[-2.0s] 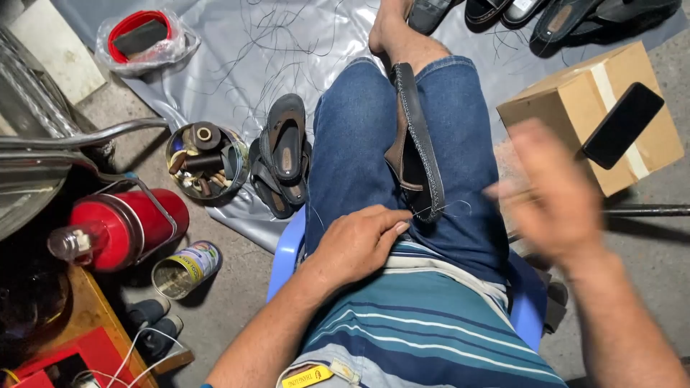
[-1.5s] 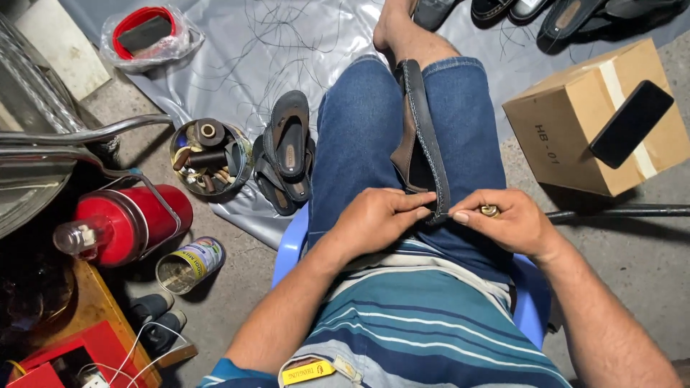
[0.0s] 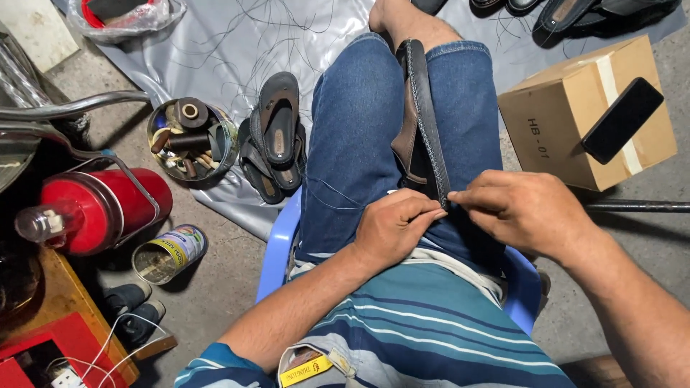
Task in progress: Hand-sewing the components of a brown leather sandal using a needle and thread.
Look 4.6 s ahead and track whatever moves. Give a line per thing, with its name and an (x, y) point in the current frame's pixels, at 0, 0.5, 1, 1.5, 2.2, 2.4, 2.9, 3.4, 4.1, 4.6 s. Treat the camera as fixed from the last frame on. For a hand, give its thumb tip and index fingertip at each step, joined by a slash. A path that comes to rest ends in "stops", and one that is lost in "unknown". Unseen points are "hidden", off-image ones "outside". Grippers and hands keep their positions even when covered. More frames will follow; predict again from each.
brown leather sandal with black stitched sole: (420, 127) (422, 138) (428, 137) (428, 138) (422, 146) (424, 143) (425, 147) (426, 143) (421, 139) (425, 128)
wooden-handled sewing awl: (477, 204) (472, 226) (476, 228) (500, 227) (516, 219) (657, 188) (487, 224) (482, 226) (474, 218) (476, 213)
thin pale sewing thread: (336, 198) (421, 230) (343, 216) (454, 220) (428, 219) (496, 206) (428, 224) (392, 215) (340, 202) (337, 200)
left hand: (436, 215)/(436, 209) (402, 246)/(400, 243) (425, 230)/(446, 209) (425, 230)/(448, 207) (405, 237)/(414, 201) (412, 235)/(419, 217) (436, 261)/(423, 208) (436, 241)/(439, 238) (428, 227)/(425, 221) (435, 220)/(436, 214)
right hand: (475, 211)/(456, 199) (471, 242)/(449, 215) (471, 238)/(455, 219) (474, 234)/(469, 226) (500, 219)/(499, 203) (684, 163)/(666, 141) (460, 231)/(456, 227) (465, 243)/(455, 224) (481, 230)/(449, 213) (475, 219)/(456, 206)

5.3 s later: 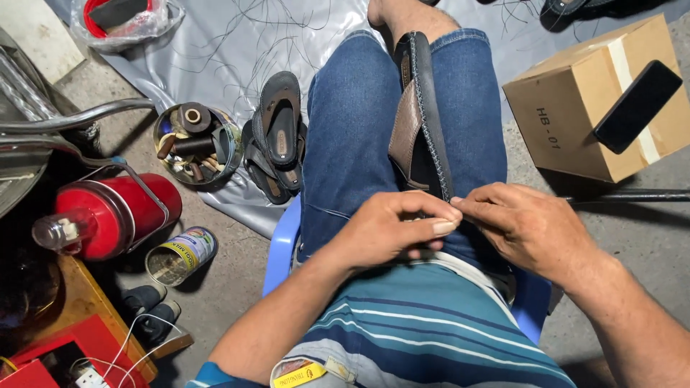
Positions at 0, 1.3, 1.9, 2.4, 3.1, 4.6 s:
wooden-handled sewing awl: (479, 213) (494, 216) (504, 204) (617, 186) (494, 207) (468, 201)
thin pale sewing thread: (328, 211) (428, 212) (428, 213) (484, 193) (446, 210) (330, 206)
left hand: (443, 226)/(453, 219) (415, 234)/(423, 189) (407, 242)/(414, 193) (414, 222)/(415, 210) (425, 220)/(430, 201) (429, 210)/(428, 206)
right hand: (481, 223)/(458, 202) (469, 217)/(472, 234) (482, 200)/(483, 222) (671, 132)/(651, 141) (466, 212)/(458, 206) (470, 211)/(451, 189)

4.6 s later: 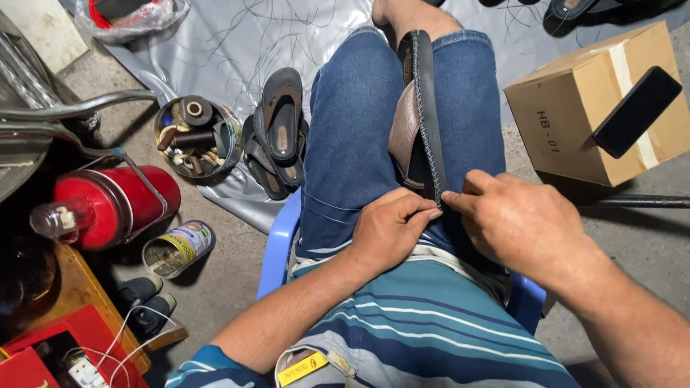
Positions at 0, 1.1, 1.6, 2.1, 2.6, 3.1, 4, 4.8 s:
brown leather sandal with black stitched sole: (418, 123) (435, 133) stops
wooden-handled sewing awl: (470, 206) (478, 224) (479, 222) (501, 228) (494, 212) (500, 218) (511, 221) (499, 230)
thin pale sewing thread: (332, 207) (435, 224) (345, 217) (461, 221) (428, 215) (445, 218) (455, 216) (406, 206)
left hand: (432, 214)/(430, 209) (413, 245)/(411, 245) (428, 223)/(427, 209) (429, 224)/(451, 200) (430, 228)/(436, 192) (428, 230)/(436, 193) (412, 233)/(419, 221) (444, 238)/(448, 199)
right hand: (472, 216)/(453, 193) (477, 240)/(456, 212) (474, 235)/(457, 215) (511, 239)/(488, 209) (466, 222)/(469, 214) (475, 220)/(467, 218) (482, 218)/(488, 179) (473, 241)/(467, 238)

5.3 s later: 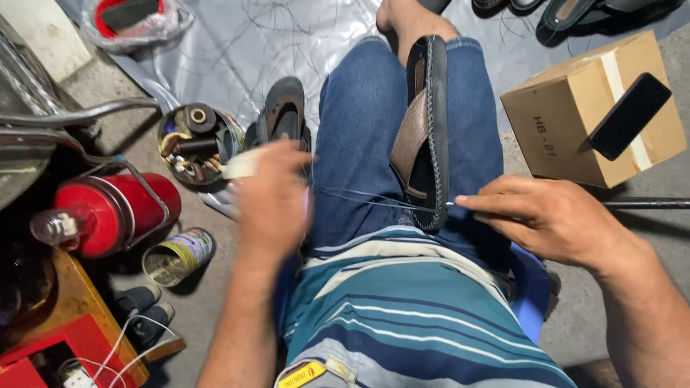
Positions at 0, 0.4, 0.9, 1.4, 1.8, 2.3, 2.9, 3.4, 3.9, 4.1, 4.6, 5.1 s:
brown leather sandal with black stitched sole: (424, 134) (426, 131) (428, 127) (434, 128) (436, 125) (433, 129) (429, 136) (427, 132) (428, 135) (437, 126) (430, 136) (428, 136)
wooden-handled sewing awl: (479, 210) (480, 217) (476, 216) (478, 217) (481, 217) (477, 221) (498, 214) (463, 225) (488, 212) (490, 208) (499, 220) (484, 211)
thin pale sewing thread: (372, 198) (340, 203) (336, 204) (338, 210) (341, 216) (339, 216) (391, 220) (429, 222) (451, 210) (439, 208) (408, 203) (378, 198)
left hand: (289, 185)/(308, 158) (435, 226)/(431, 215) (436, 221)/(435, 215) (437, 221)/(436, 216) (448, 224)/(456, 218) (434, 224)/(463, 192) (434, 243)/(442, 187) (425, 231)/(424, 188) (412, 232)/(419, 225) (422, 262)/(440, 266) (434, 232)/(434, 191) (234, 169)/(229, 146)
right hand: (492, 223)/(460, 205) (486, 227)/(454, 211) (477, 223)/(455, 207) (476, 225)/(458, 207) (488, 232)/(460, 206) (481, 234)/(460, 210) (475, 223)/(467, 219) (445, 224)/(435, 215) (466, 211)/(464, 181) (464, 208)/(458, 203) (473, 227)/(468, 224) (495, 222)/(463, 204)

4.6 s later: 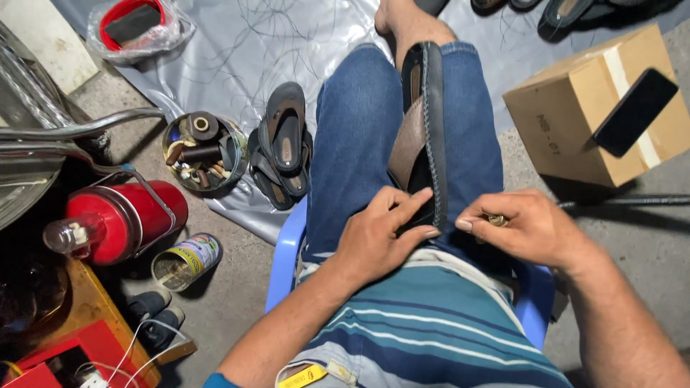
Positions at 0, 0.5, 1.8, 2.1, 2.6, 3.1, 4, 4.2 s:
wooden-handled sewing awl: (496, 220) (480, 211) (475, 211) (474, 209) (474, 212) (475, 212) (493, 204) (497, 213)
thin pale sewing thread: (402, 206) (372, 201) (331, 208) (332, 206) (430, 216) (334, 211) (458, 205) (438, 208)
left hand: (429, 234)/(427, 193) (228, 178)/(222, 156) (434, 218)/(434, 212) (433, 219)/(435, 214) (411, 223)/(405, 218) (421, 200)/(419, 180) (434, 221)/(443, 183) (446, 219)/(446, 182)
right hand: (470, 227)/(465, 224) (492, 222)/(458, 205) (476, 217)/(453, 202) (472, 214)/(453, 203) (474, 224)/(456, 201) (473, 222)/(455, 205) (491, 212)/(476, 176) (487, 213)/(482, 172)

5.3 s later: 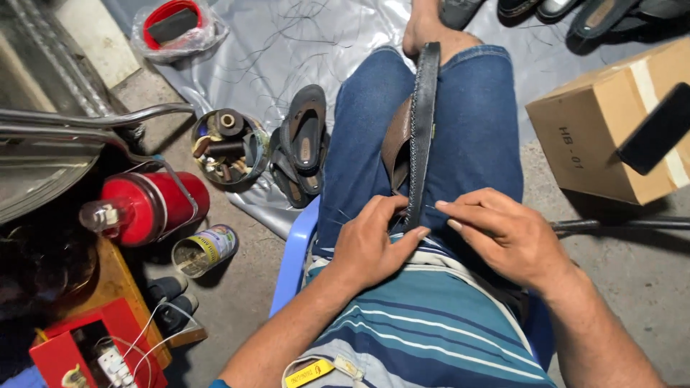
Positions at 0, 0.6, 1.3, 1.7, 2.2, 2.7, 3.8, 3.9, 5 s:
brown leather sandal with black stitched sole: (414, 138) (402, 130) (395, 124) (402, 121) (407, 116) (407, 127) (407, 134) (408, 137) (410, 132)
wooden-handled sewing awl: (466, 217) (426, 211) (433, 198) (437, 198) (444, 192) (432, 206) (441, 219) (445, 223) (458, 211)
thin pale sewing thread: (345, 214) hidden hidden hidden hidden (375, 208) hidden hidden hidden
left hand: (420, 232)/(404, 203) (391, 226)/(383, 197) (405, 216)/(391, 184) (405, 215)/(390, 180) (409, 211)/(396, 173) (348, 224)/(354, 219) (378, 222)/(421, 189) (378, 223)/(428, 195) (420, 226)/(422, 200)
right hand: (463, 231)/(442, 209) (424, 215)/(407, 206) (425, 205)/(412, 193) (425, 199)/(416, 189) (426, 198)/(423, 186) (418, 211)/(410, 196) (433, 227)/(416, 207) (439, 229)/(420, 208) (456, 216)/(450, 181)

